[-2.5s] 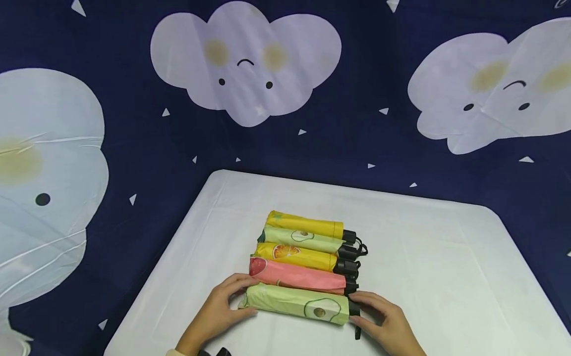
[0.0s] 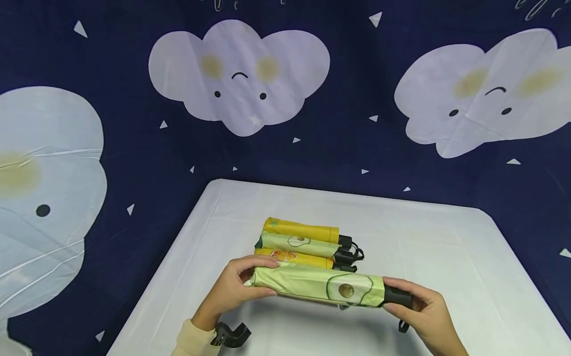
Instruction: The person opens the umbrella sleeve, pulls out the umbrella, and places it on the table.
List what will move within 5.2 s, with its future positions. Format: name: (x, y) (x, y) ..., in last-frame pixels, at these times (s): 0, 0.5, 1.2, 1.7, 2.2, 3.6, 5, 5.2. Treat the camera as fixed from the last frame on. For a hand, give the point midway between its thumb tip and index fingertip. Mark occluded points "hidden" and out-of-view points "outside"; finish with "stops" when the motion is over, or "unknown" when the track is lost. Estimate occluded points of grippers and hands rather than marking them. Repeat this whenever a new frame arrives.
green avocado umbrella sleeve: (318, 284) (304, 289) (282, 285) (276, 304) (282, 313) (289, 314) stops
black umbrella with yellow and red tip: (398, 297) (393, 302) (409, 310) (408, 325) (412, 334) (392, 290) stops
left hand: (276, 280) (263, 280) (240, 278) (238, 298) (248, 307) (249, 263) (261, 280) (262, 282)
right hand: (386, 292) (394, 296) (448, 313) (459, 333) (466, 344) (411, 284) (338, 292) (337, 291)

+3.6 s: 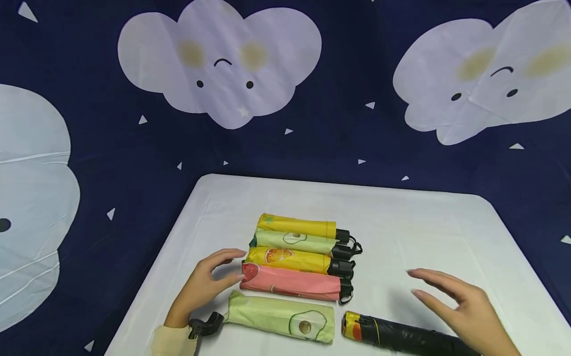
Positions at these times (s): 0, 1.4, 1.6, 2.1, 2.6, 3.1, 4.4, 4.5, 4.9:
pink watermelon umbrella sleeve: (291, 282) (291, 284) (291, 284) (290, 284) (290, 283) (293, 279) (287, 285) (286, 284) (276, 282)
black umbrella with pink tip: (346, 289) (348, 290) (349, 290) (349, 291) (349, 288) (364, 282) (381, 290) stops
left hand: (243, 266) (256, 282) (257, 284) (259, 283) (255, 279) (256, 272) (245, 283) (244, 282) (235, 278)
right hand: (413, 283) (336, 290) (336, 289) (336, 290) (338, 286) (356, 280) (385, 291) (388, 291) (404, 293)

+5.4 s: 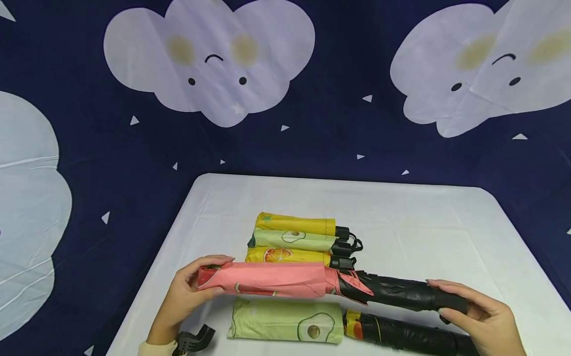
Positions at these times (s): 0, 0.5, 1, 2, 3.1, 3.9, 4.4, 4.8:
pink watermelon umbrella sleeve: (264, 280) (264, 279) (277, 289) (288, 290) stops
black umbrella with pink tip: (395, 292) (421, 300) (421, 304) (409, 310) (392, 311) stops
left hand: (225, 276) (229, 277) (246, 286) (259, 288) (244, 249) (254, 261) (260, 265) (261, 264)
right hand: (443, 299) (478, 307) (474, 310) (455, 317) (359, 257) (344, 265) (342, 271) (342, 271)

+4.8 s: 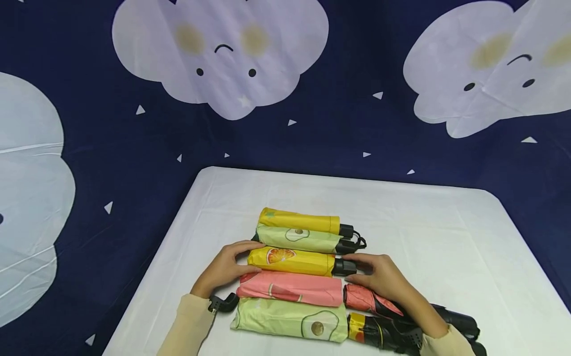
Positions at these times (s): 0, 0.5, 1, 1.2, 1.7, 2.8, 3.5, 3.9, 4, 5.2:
yellow orange-print umbrella sleeve: (292, 261) (291, 259) (297, 252) (302, 258) (312, 265) (300, 261) (294, 258) (286, 257) (283, 255) (288, 258)
black umbrella with ruffled pink tip: (345, 267) (348, 263) (367, 259) (375, 265) (387, 276) (390, 272) (396, 274) (394, 271) (393, 271) (412, 281)
left hand: (264, 259) (261, 256) (268, 249) (275, 255) (283, 261) (258, 256) (245, 252) (238, 250) (234, 250) (247, 253)
right hand: (345, 269) (352, 264) (366, 257) (365, 263) (374, 273) (393, 272) (410, 274) (415, 274) (419, 274) (454, 291)

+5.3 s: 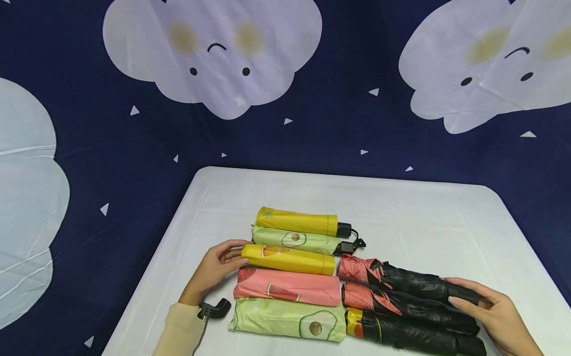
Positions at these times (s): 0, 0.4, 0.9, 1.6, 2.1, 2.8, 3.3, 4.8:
black umbrella with ruffled pink tip: (408, 281) (404, 281) (401, 282) (370, 283) stops
black umbrella with yellow tip: (345, 248) (345, 248) (345, 248) (345, 248) (345, 248) (345, 246) (345, 246) (360, 242)
left hand: (248, 254) (252, 256) (250, 257) (243, 234) (258, 228) (263, 238) (263, 238) (259, 231)
right hand: (451, 289) (446, 289) (444, 288) (436, 254) (349, 240) (341, 246) (341, 246) (353, 242)

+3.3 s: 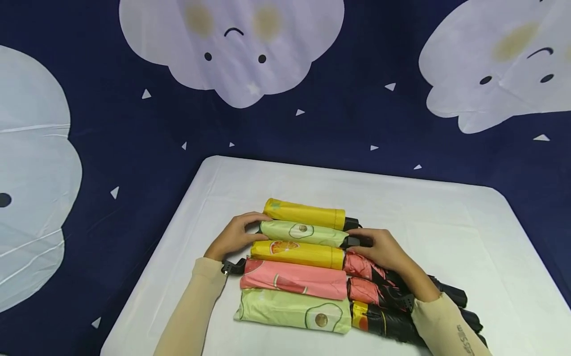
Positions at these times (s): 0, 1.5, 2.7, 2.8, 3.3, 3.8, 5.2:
green avocado umbrella sleeve: (302, 233) (306, 228) (310, 229) (309, 228) (301, 229) (292, 227) (300, 235)
black umbrella with yellow tip: (353, 241) (372, 238) (389, 240) (390, 241) (393, 244) (407, 245) (401, 257)
left hand: (271, 230) (270, 223) (276, 222) (275, 222) (265, 222) (256, 218) (270, 233)
right hand: (348, 242) (363, 237) (395, 241) (398, 243) (415, 247) (444, 252) (442, 266)

